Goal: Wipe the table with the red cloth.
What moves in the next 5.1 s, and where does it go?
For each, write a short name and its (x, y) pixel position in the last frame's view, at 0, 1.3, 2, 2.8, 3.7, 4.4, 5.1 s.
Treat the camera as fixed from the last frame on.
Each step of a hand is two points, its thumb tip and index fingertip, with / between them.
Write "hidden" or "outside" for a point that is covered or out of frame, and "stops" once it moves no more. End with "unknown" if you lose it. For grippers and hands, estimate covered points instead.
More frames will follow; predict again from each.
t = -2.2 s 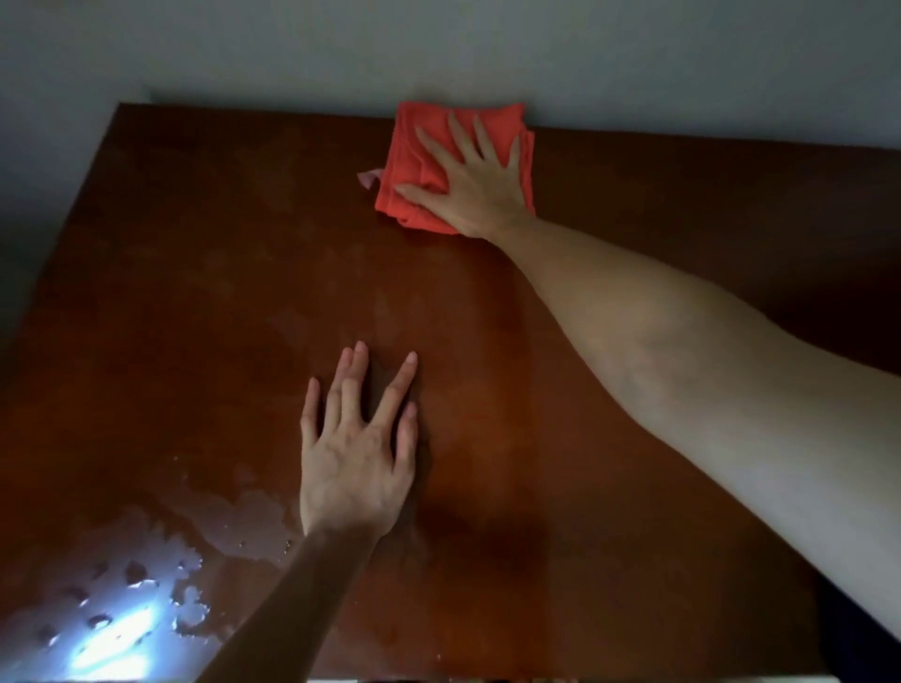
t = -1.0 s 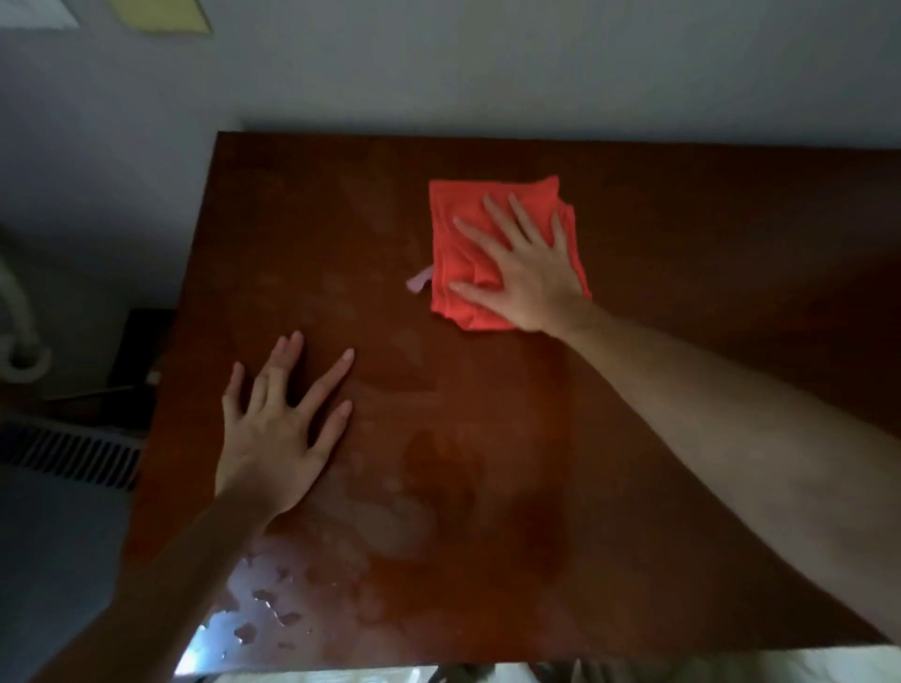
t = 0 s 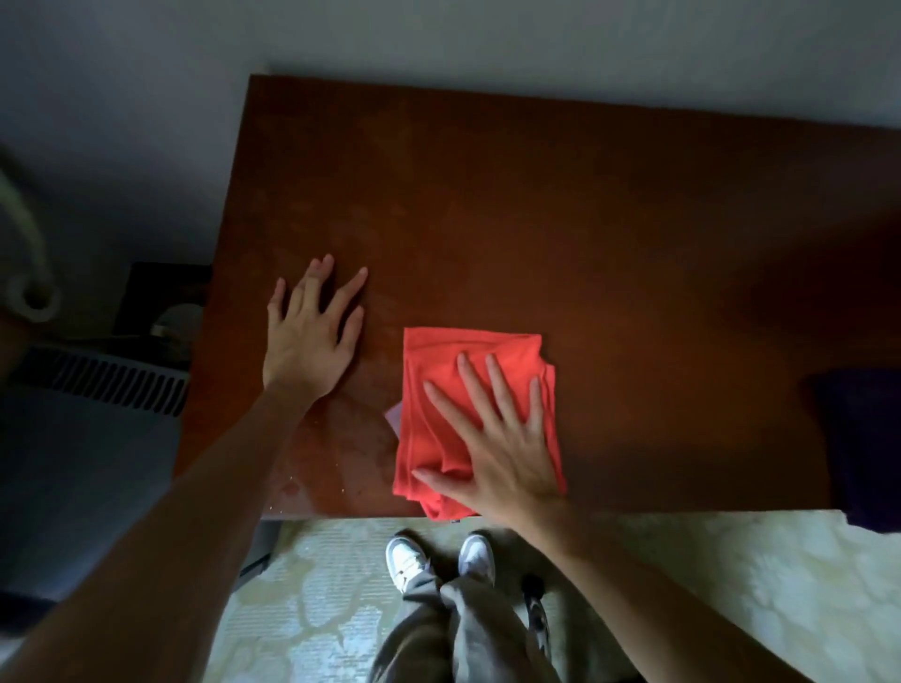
red cloth: (476, 420) (411, 351) (362, 253) (320, 205) (276, 129) (227, 448) (243, 464)
left hand: (357, 309)/(357, 271) (306, 294)/(301, 263) (263, 297)/(262, 258) (240, 288)/(236, 257) (141, 287)/(156, 277) (95, 287)/(117, 270) (225, 434)/(219, 380)
right hand: (418, 472)/(432, 383) (348, 396)/(375, 319) (307, 287)/(323, 223) (269, 243)/(286, 186) (217, 157)/(238, 104) (145, 519)/(168, 423) (257, 429)/(287, 374)

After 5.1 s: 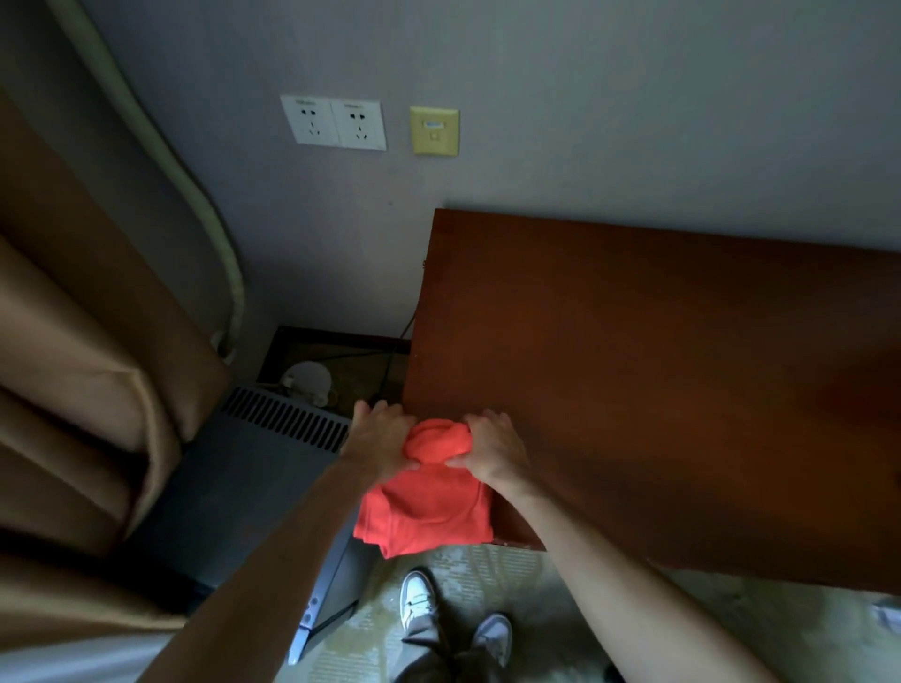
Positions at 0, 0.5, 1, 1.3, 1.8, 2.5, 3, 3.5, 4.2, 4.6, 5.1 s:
red cloth: (429, 489) (440, 412) (437, 476) (441, 464) (460, 254) (591, 508) (562, 364) (535, 261) (670, 483) (609, 274) (676, 385)
left hand: (419, 463)/(412, 422) (416, 478)/(424, 423) (383, 403)/(387, 390) (388, 386)/(388, 374) (445, 391)/(445, 367) (463, 395)/(457, 370) (492, 396)/(491, 369) (491, 398)/(491, 369) (501, 401)/(495, 369) (498, 402)/(496, 370) (498, 399)/(488, 375)
right hand: (445, 462)/(461, 423) (463, 472)/(472, 442) (382, 464)/(407, 415) (391, 449)/(407, 401) (423, 239)/(438, 212) (543, 497)/(557, 442) (522, 347)/(530, 311) (499, 251)/(511, 223) (616, 458)/(635, 409) (575, 257)/(590, 230) (633, 370)/(643, 332)

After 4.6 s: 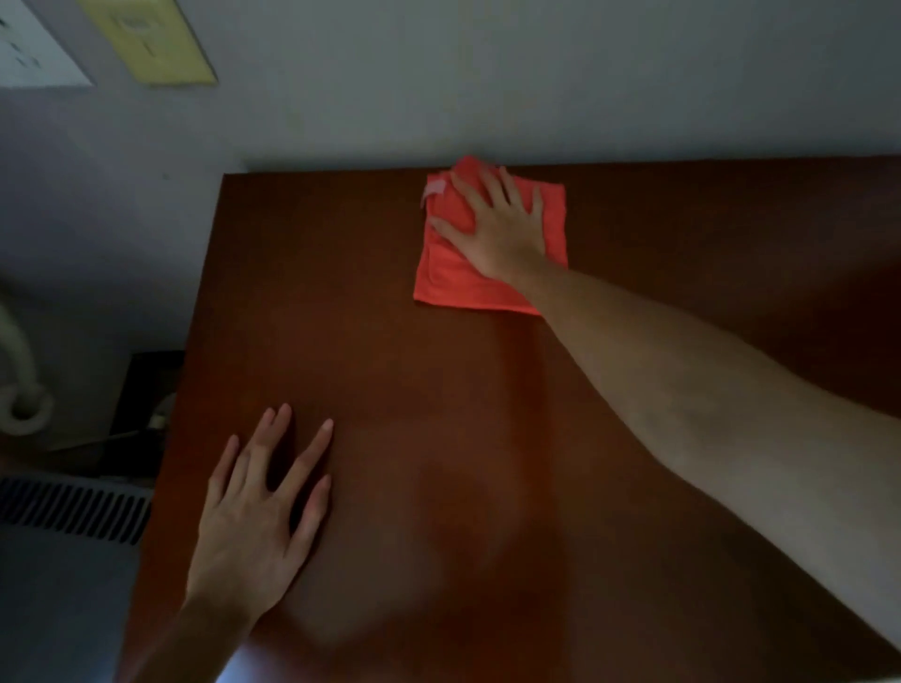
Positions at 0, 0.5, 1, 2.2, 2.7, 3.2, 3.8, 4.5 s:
red cloth: (491, 241) (590, 405) (721, 527) (851, 587) (788, 226) outside outside outside
left hand: (317, 483)/(318, 424) (315, 480)/(310, 432) (559, 379)/(551, 341) (572, 379)/(548, 338) (729, 346)/(710, 304) (732, 349)/(710, 308) (900, 337)/(872, 298) outside/(885, 288)
right hand: (435, 223)/(457, 178) (521, 397)/(537, 328) (652, 484)/(672, 414) (774, 533)/(799, 458) (754, 191)/(777, 159) (850, 302)/(864, 256) (895, 204)/(895, 169) outside

